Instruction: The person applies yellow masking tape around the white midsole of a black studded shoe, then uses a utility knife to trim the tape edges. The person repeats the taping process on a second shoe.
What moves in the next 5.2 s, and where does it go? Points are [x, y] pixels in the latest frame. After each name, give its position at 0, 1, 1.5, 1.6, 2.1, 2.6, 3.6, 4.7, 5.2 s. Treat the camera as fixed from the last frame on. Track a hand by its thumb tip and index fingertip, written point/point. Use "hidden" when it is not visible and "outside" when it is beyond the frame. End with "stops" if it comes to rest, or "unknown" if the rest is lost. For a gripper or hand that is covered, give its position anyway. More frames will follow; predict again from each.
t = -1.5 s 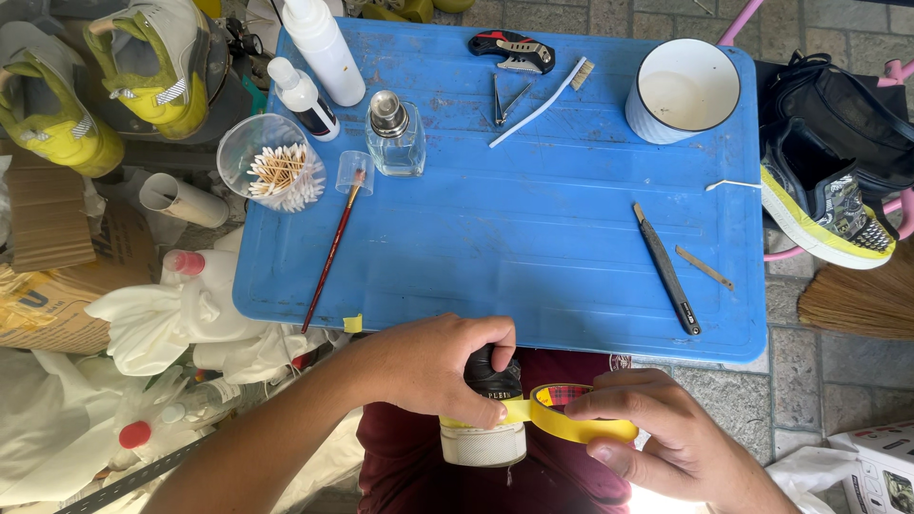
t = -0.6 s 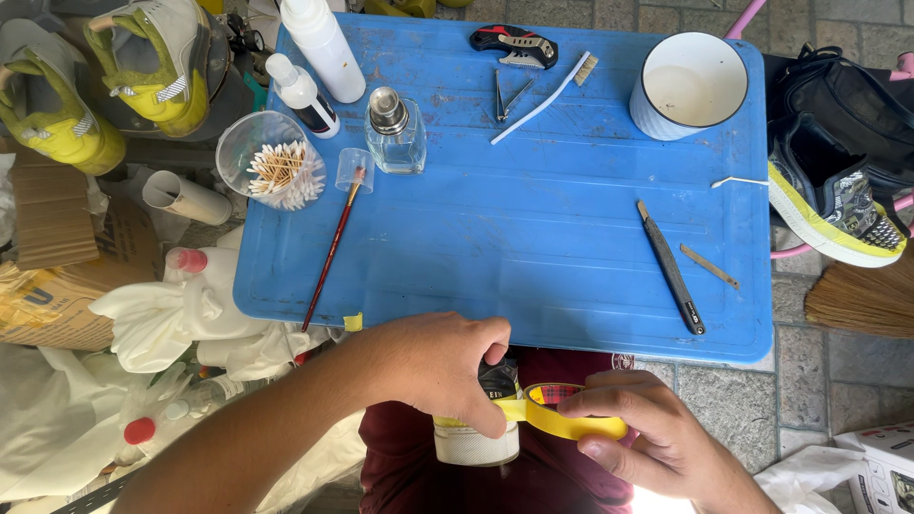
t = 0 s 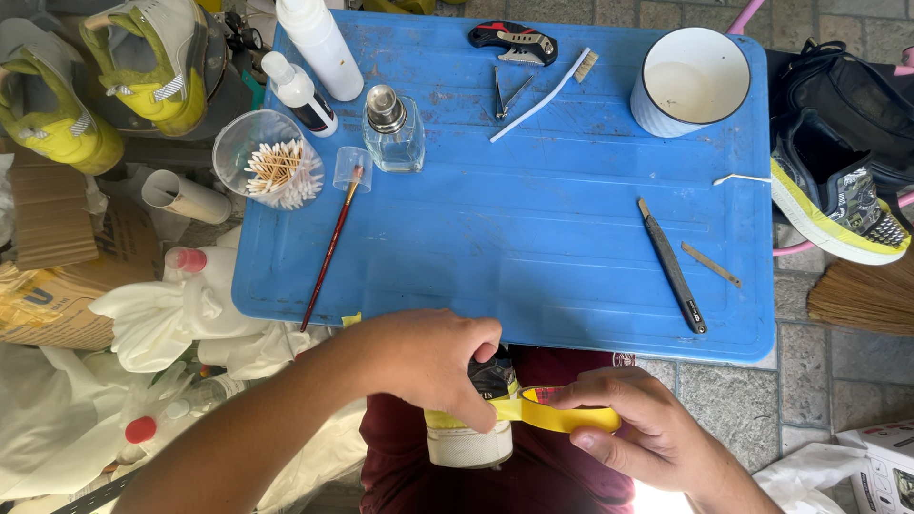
black studded shoe with white sole: [473, 414] [470, 413] [470, 415] [470, 415] [470, 417] [468, 417] [454, 421] [452, 420] [452, 443]
roll of yellow masking tape: [567, 410] [562, 406] [556, 408] [556, 406] [553, 401] [553, 401] [539, 409] stops
left hand: [477, 428]/[470, 364] [482, 414]/[469, 365] [484, 420]/[469, 369] [484, 422]/[471, 366] [484, 429]/[473, 362] [491, 426]/[473, 357] [478, 423]/[489, 354] [488, 417]/[477, 360] [501, 414]/[486, 406]
right hand: [585, 441]/[566, 405] [542, 433]/[534, 412] [531, 432]/[518, 411] [527, 430]/[514, 411] [527, 436]/[514, 418] [523, 438]/[511, 417] [523, 440]/[504, 414] [526, 437]/[503, 407] [526, 437]/[541, 429]

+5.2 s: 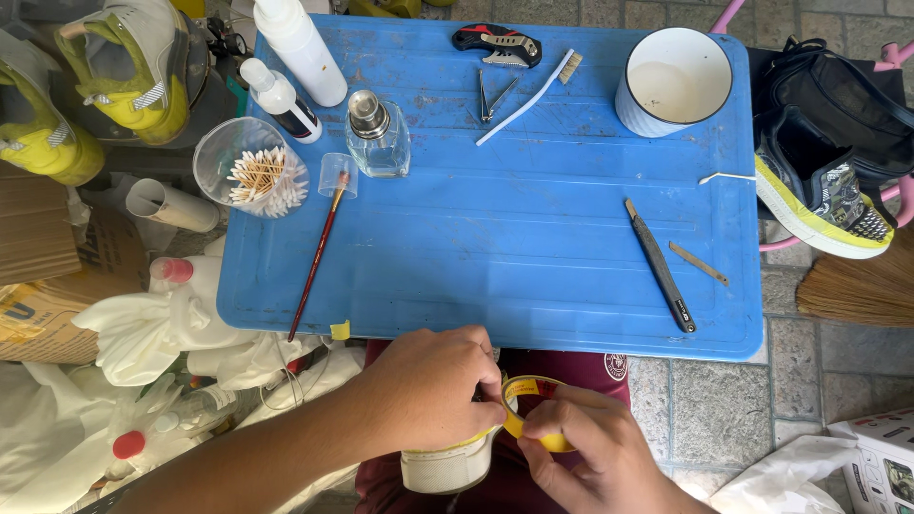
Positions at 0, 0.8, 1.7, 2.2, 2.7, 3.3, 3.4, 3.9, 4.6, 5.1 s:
black studded shoe with white sole: [448, 451] [442, 422] [411, 397] [519, 220] [527, 219] [522, 212] [520, 214] stops
roll of yellow masking tape: [537, 413] [566, 368] [734, 225] stops
left hand: [497, 421]/[482, 413] [467, 405]/[456, 397] [268, 389]/[334, 349] [513, 335]/[515, 290] [545, 333]/[541, 316] [542, 324]/[531, 310] [541, 324]/[531, 310] [544, 322]/[534, 311] [546, 320]/[529, 314] [533, 286]/[505, 288]
right hand: [522, 443]/[538, 435] [536, 407]/[562, 406] [651, 324]/[634, 326] [559, 349]/[573, 253] [556, 355]/[583, 271] [550, 349]/[562, 288] stops

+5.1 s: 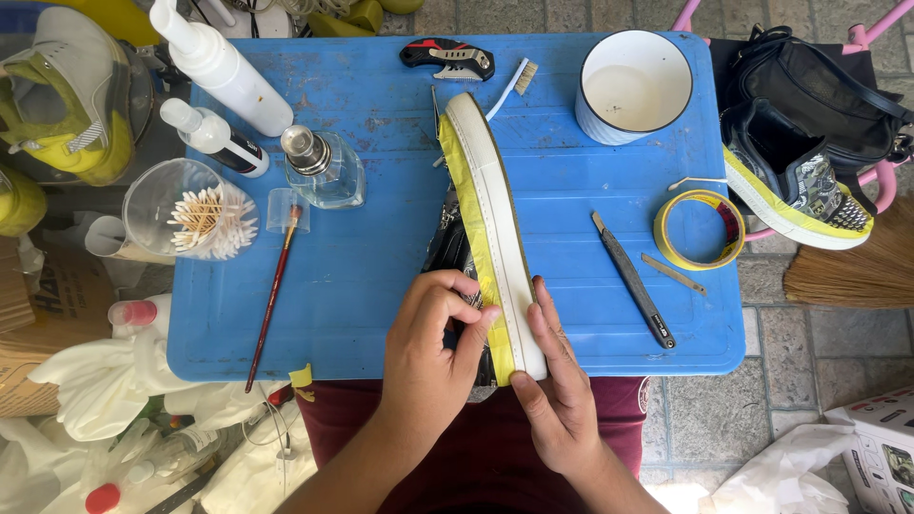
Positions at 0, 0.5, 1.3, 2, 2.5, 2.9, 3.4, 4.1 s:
black studded shoe with white sole: [481, 241] [481, 238] [562, 323] [574, 446] [527, 428] [583, 439] [584, 437] [594, 442]
slim dark utility knife: [633, 281] [633, 281] [633, 281] [633, 281] [633, 281] [624, 270] [687, 411] [697, 385]
left hand: [497, 309]/[469, 314] [491, 337]/[462, 314] [596, 422]/[591, 346] outside/[499, 468] [537, 488]/[498, 373] [597, 504]/[556, 361] [591, 507]/[574, 377] [603, 511]/[598, 382]
right hand: [517, 374]/[533, 307] [522, 373]/[535, 306] [533, 411]/[658, 311] [667, 474]/[566, 320] [625, 331]/[609, 325] [619, 277]/[630, 246] [685, 433]/[652, 402] [646, 438]/[622, 401]

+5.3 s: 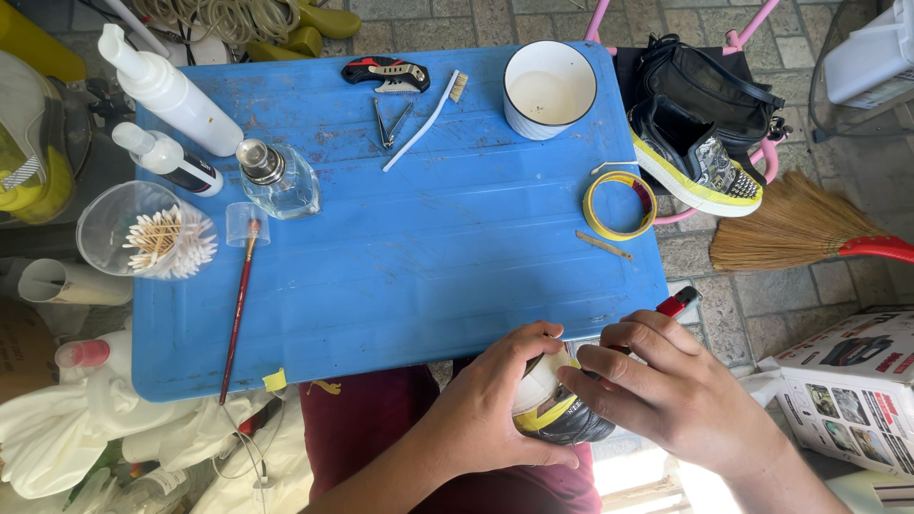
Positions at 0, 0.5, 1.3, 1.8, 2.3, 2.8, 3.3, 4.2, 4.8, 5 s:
black studded shoe with white sole: [554, 404] [545, 403] [537, 408] [525, 414] [524, 411] [525, 408] [524, 405] stops
slim dark utility knife: [628, 340] [633, 355] [601, 344] [592, 353] [587, 355] [590, 351] [589, 348] [590, 346] stops
left hand: [574, 465]/[555, 344] [553, 466]/[563, 344] [535, 467]/[542, 356] [506, 474]/[531, 366] [505, 468]/[535, 356] [513, 459]/[537, 351] [515, 452]/[535, 352] [521, 440]/[541, 349] stops
right hand: [605, 407]/[562, 367] [610, 413]/[568, 376] [595, 382]/[568, 354] [586, 382]/[561, 359] [580, 382]/[557, 361] [581, 381]/[552, 358] [580, 375]/[545, 353] [581, 377]/[546, 355] [591, 373]/[548, 355] [590, 371]/[549, 353]

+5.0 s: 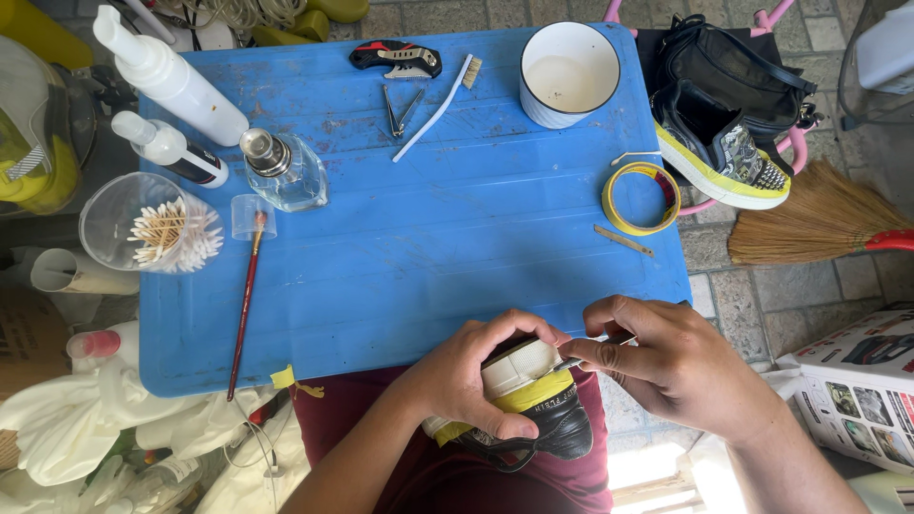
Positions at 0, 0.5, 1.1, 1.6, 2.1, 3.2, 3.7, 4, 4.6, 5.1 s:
black studded shoe with white sole: [534, 397] [522, 394] [488, 409] [481, 411] [484, 406] [475, 409] [449, 408] [447, 408] [455, 403] [455, 400]
slim dark utility knife: [611, 343] [612, 345] [562, 370] [542, 376] [541, 375] [536, 377] [517, 385] [517, 386] [528, 380] [526, 384]
left hand: [531, 434]/[549, 343] [513, 430]/[531, 344] [473, 431]/[503, 357] [469, 425]/[495, 357] [456, 406]/[499, 353] [428, 380]/[497, 356] [423, 368]/[467, 356] [422, 362]/[464, 354] [448, 347]/[466, 353] [446, 341]/[463, 350]
right hand: [603, 367]/[560, 349] [592, 363]/[571, 342] [550, 390]/[526, 362] [541, 395]/[525, 366] [544, 399]/[525, 363] [552, 398]/[526, 362] [517, 403]/[504, 371] [516, 402]/[502, 372] [518, 391]/[510, 366] [518, 395]/[509, 370]

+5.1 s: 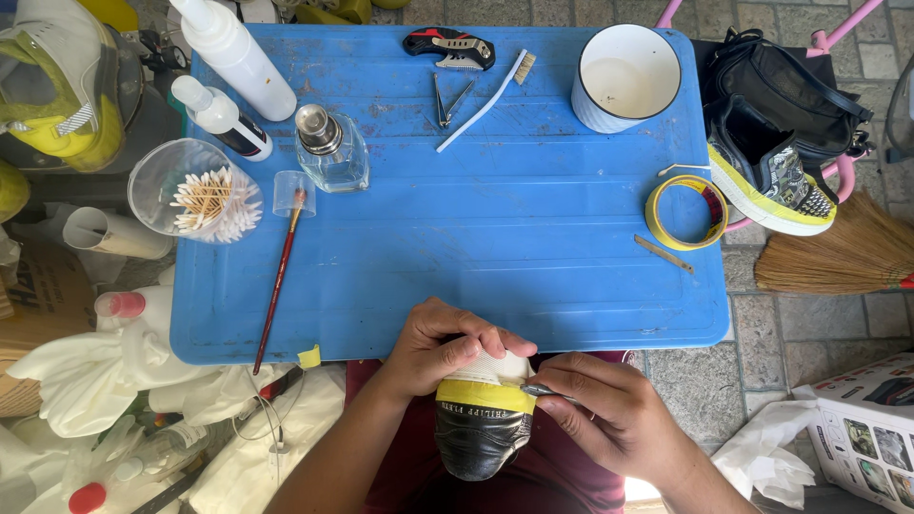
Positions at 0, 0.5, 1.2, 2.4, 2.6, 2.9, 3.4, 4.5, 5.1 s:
black studded shoe with white sole: [484, 405] [479, 408] [481, 400] [476, 397] [477, 397] [476, 397] [476, 396] [548, 397] [544, 322]
slim dark utility knife: [554, 395] [559, 397] [541, 392] [547, 395] [551, 394] [544, 394] [539, 397] [621, 400] [627, 266]
left hand: [479, 345]/[494, 355] [475, 346]/[488, 357] [471, 336]/[485, 351] [463, 330]/[474, 344] [464, 331]/[475, 345] [462, 329]/[475, 343] [461, 330]/[474, 344] [552, 322]/[553, 315] [509, 304]/[480, 226]
right hand: [545, 406]/[538, 379] [543, 401]/[538, 376] [538, 398]/[532, 374] [533, 402]/[528, 383] [538, 401]/[533, 380] [533, 399]/[530, 376] [530, 405]/[531, 381] [564, 400]/[588, 376] [617, 268]/[601, 254]

